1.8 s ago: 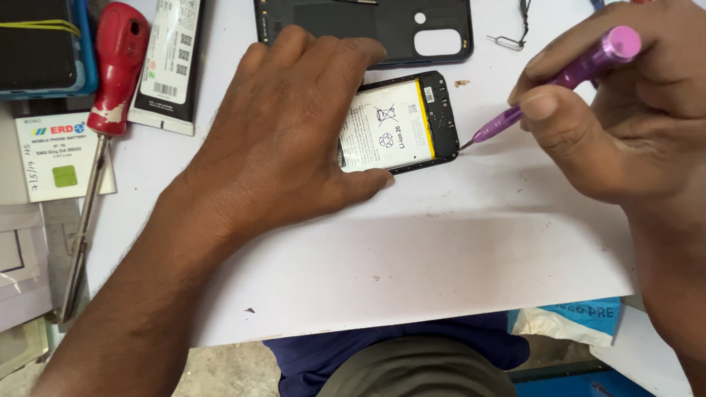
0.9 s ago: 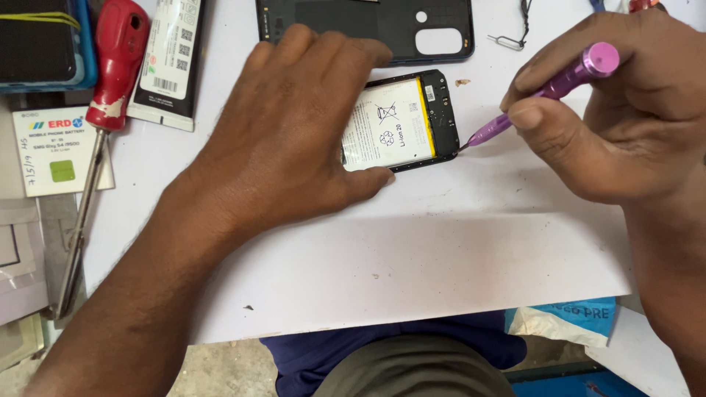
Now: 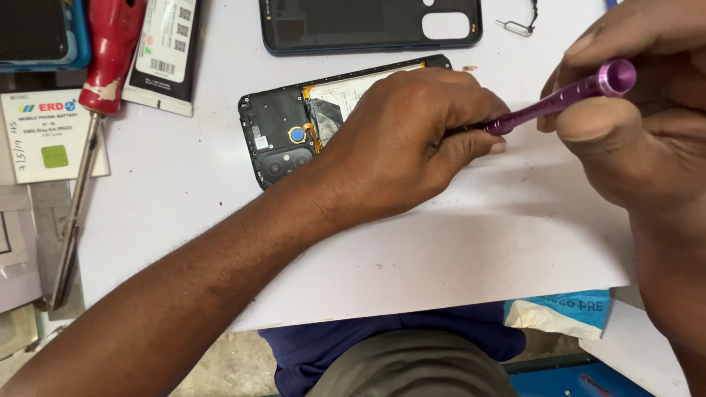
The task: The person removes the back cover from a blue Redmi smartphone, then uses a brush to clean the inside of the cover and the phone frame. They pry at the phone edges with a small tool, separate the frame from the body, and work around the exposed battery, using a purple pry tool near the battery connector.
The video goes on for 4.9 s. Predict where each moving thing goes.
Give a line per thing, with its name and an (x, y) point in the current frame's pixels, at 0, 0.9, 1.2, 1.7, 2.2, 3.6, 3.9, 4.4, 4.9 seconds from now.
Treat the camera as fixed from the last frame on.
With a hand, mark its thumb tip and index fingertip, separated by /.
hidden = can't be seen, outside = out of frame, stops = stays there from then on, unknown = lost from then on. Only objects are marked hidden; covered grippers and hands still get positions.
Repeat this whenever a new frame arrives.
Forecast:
purple precision screwdriver: (541, 108) (548, 102) (545, 105) (550, 101) (543, 106) (551, 91) (522, 121) (492, 128) (498, 128)
left hand: (502, 149)/(501, 132) (502, 129)/(516, 123) (512, 139)/(514, 122) (510, 138)/(512, 122) (514, 146)/(502, 123) (509, 138)/(500, 120) (443, 100)/(482, 38) (434, 91)/(471, 42) (433, 92)/(455, 66)
right hand: (554, 129)/(560, 86) (625, 91)/(565, 73) (649, 88)/(559, 76) (625, 105)/(608, 82) (633, 101)/(578, 89) (516, 105)/(544, 82) (553, 118)/(566, 138) (520, 123)/(563, 152) (531, 134)/(546, 133)

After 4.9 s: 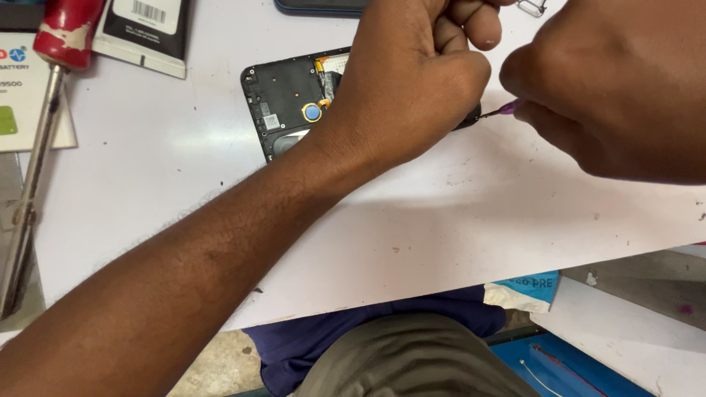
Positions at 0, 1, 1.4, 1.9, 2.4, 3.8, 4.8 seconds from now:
purple precision screwdriver: (510, 107) (497, 113) (499, 113) (502, 112) (488, 115) (569, 76) (572, 76)
left hand: (460, 65)/(490, 37) (456, 62)/(492, 41) (455, 60)/(490, 39) (450, 58)/(487, 45) (449, 61)/(487, 45) (546, 119)/(547, 103) (545, 106)/(550, 98)
right hand: (543, 113)/(558, 113) (531, 121)/(603, 119) (584, 117)/(579, 130) (541, 115)/(602, 119) (586, 110)/(585, 118) (564, 88)/(571, 80) (552, 78)/(545, 73)

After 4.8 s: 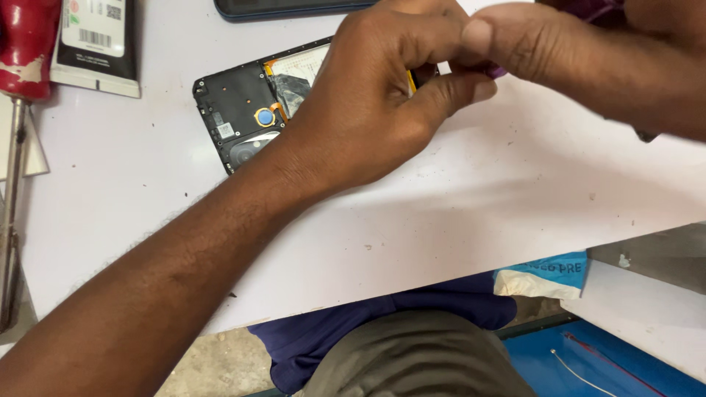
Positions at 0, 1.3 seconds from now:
purple precision screwdriver: (524, 46) (474, 89)
left hand: (494, 82)/(497, 73) (416, 65)/(435, 30)
right hand: (507, 51)/(505, 46) (502, 93)/(546, 92)

